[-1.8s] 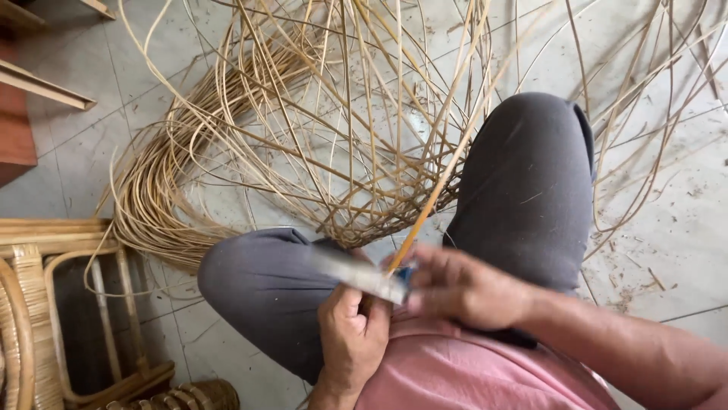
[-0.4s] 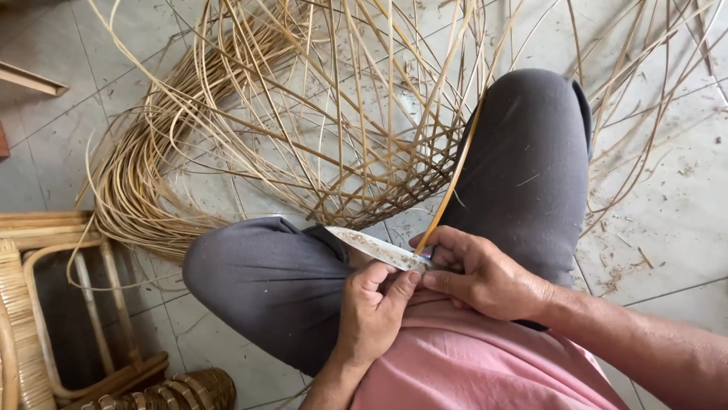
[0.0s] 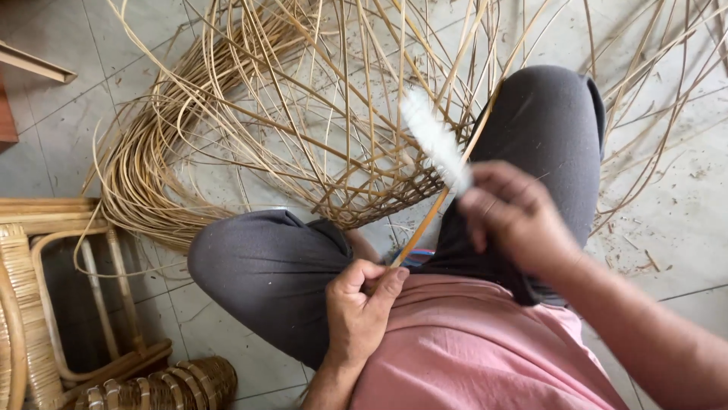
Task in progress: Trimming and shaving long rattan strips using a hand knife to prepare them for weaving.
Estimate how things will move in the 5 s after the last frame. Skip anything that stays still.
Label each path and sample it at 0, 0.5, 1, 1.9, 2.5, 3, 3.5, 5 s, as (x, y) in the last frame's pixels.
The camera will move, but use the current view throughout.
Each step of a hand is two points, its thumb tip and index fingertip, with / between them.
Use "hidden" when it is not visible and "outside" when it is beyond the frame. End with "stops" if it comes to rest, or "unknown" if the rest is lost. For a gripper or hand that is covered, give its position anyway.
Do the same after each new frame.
black-handled knife: (461, 182) (450, 196) (464, 196) (446, 194) (409, 286) (413, 246) (408, 260) (385, 266)
long rattan strip: (430, 216) (427, 217) (449, 182) (434, 208) (432, 212) (429, 196) (432, 201) (402, 213)
left hand: (406, 279)/(397, 283) (376, 302)/(381, 287) (353, 347)/(352, 343) (367, 254)/(356, 229) (377, 302)/(398, 300) (372, 320)/(372, 284) (398, 273)/(412, 268) (378, 283)/(397, 264)
right hand: (465, 212)/(456, 194) (464, 216)/(437, 193) (474, 195)/(446, 159) (448, 203)/(439, 191) (429, 271)/(399, 238) (418, 258)/(403, 228) (411, 276)/(391, 205) (390, 285)/(366, 221)

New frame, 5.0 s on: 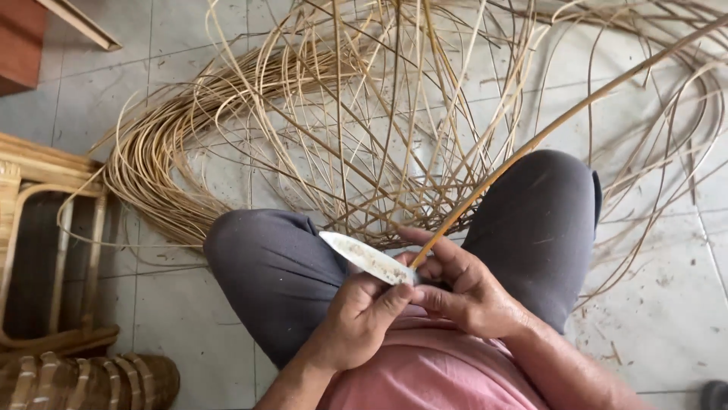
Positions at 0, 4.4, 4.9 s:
black-handled knife: (412, 278) outside (533, 211)
long rattan strip: (441, 231) (531, 154) (524, 167)
left hand: (410, 290)/(426, 278) (414, 273)/(430, 289) (476, 227)/(490, 223)
right hand: (414, 297)/(401, 232) outside (535, 207)/(506, 181)

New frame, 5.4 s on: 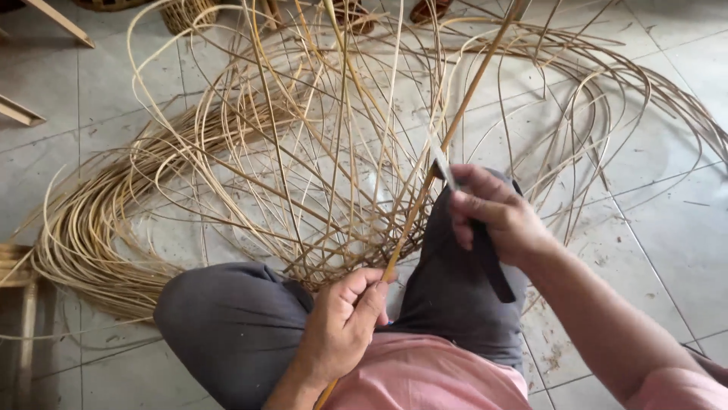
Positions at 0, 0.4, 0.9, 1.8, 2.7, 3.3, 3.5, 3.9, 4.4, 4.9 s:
black-handled knife: (457, 196) (406, 286) (394, 302) (422, 229) (393, 283) (396, 307) (414, 238) (445, 223) (407, 264) (402, 266)
long rattan strip: (423, 194) (414, 222) (408, 231) (398, 234) (371, 235) (383, 239) (399, 228) (411, 215) (399, 231) (405, 228)
left hand: (382, 291)/(399, 284) (387, 301)/(398, 298) (375, 314)/(383, 303) (366, 335)/(376, 326) (340, 348)/(351, 340) (365, 315)/(372, 317) (359, 342)/(354, 342) (354, 349)/(350, 347) (337, 359)/(336, 355) (380, 292)/(390, 269)
right hand: (459, 197)/(450, 174) (416, 296)/(394, 278) (402, 315)/(373, 288) (424, 237)/(406, 214) (394, 290)/(372, 264) (404, 316)/(375, 284) (420, 241)/(407, 226) (440, 219)/(417, 180) (414, 276)/(400, 265) (408, 274)/(382, 238)

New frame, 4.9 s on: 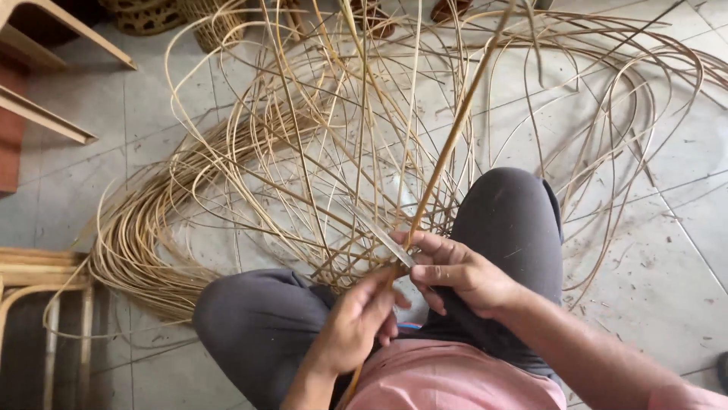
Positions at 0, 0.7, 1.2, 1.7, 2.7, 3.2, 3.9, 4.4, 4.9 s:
black-handled knife: (412, 266) (413, 292) (409, 291) (398, 286) (415, 266) (397, 286) (477, 180) (412, 278) (393, 273)
long rattan strip: (414, 228) (412, 235) (417, 248) (410, 252) (368, 251) (400, 248) (384, 250) (371, 226) (391, 244)
left hand: (391, 293)/(401, 269) (394, 295)/(405, 300) (394, 293)/(402, 296) (390, 291)/(379, 300) (360, 298)/(366, 295) (374, 318)/(376, 306) (360, 323)/(365, 318) (361, 299)/(364, 292) (368, 320)/(371, 317)
right hand: (417, 274)/(392, 238) (416, 288)/(385, 253) (413, 290)/(386, 262) (404, 292)/(382, 260) (426, 273)/(407, 235) (407, 291)/(387, 290) (477, 168)/(482, 176) (421, 284)/(388, 246) (400, 278)/(374, 235)

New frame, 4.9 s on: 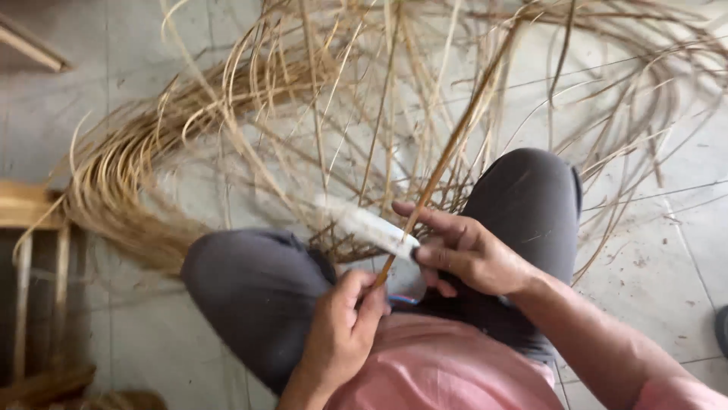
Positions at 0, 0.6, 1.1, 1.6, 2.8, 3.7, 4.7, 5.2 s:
black-handled knife: (414, 251) (404, 241) (456, 213) (431, 223) (511, 185) (534, 196) (503, 215) (492, 241)
long rattan strip: (414, 219) (419, 205) (408, 212) (425, 198) (477, 202) (476, 196) (462, 208) (469, 215)
left hand: (381, 296)/(383, 293) (380, 288)/(379, 284) (367, 303)/(364, 299) (374, 307)/(371, 301) (380, 329)/(383, 307) (391, 300)/(387, 297) (369, 328)/(369, 331) (401, 311)/(402, 314)
right hand: (422, 257)/(397, 207) (414, 251)/(392, 204) (456, 226)/(436, 187) (420, 245)/(431, 251) (515, 186)/(480, 163) (542, 196)/(513, 140) (510, 213)/(480, 164) (501, 241)/(464, 201)

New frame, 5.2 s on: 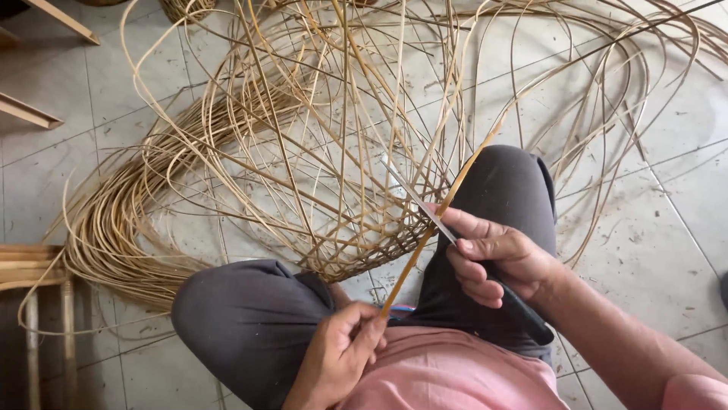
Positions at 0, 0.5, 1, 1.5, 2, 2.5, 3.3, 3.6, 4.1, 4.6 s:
black-handled knife: (457, 245) (437, 274) (432, 275) (421, 280) (450, 235) (435, 246) (429, 252) (456, 195) (417, 167) (418, 213)
long rattan strip: (435, 222) (430, 238) (429, 229) (424, 234) (414, 230) (423, 233) (427, 223) (433, 219) (404, 224) (397, 220)
left hand: (383, 325)/(387, 328) (394, 303)/(385, 311) (408, 292)/(416, 273) (402, 277)/(402, 273) (390, 281)/(389, 285) (403, 282)/(400, 255) (408, 275)/(407, 277) (370, 315)/(382, 311) (390, 294)/(388, 280) (375, 282)/(390, 281)
right hand: (465, 244)/(426, 210) (445, 277)/(406, 240) (436, 276)/(402, 243) (425, 287)/(398, 254) (455, 238)/(431, 219) (424, 258)/(419, 245) (418, 257)/(416, 258) (462, 198)/(435, 188) (421, 168)/(408, 174) (417, 210)/(407, 204)

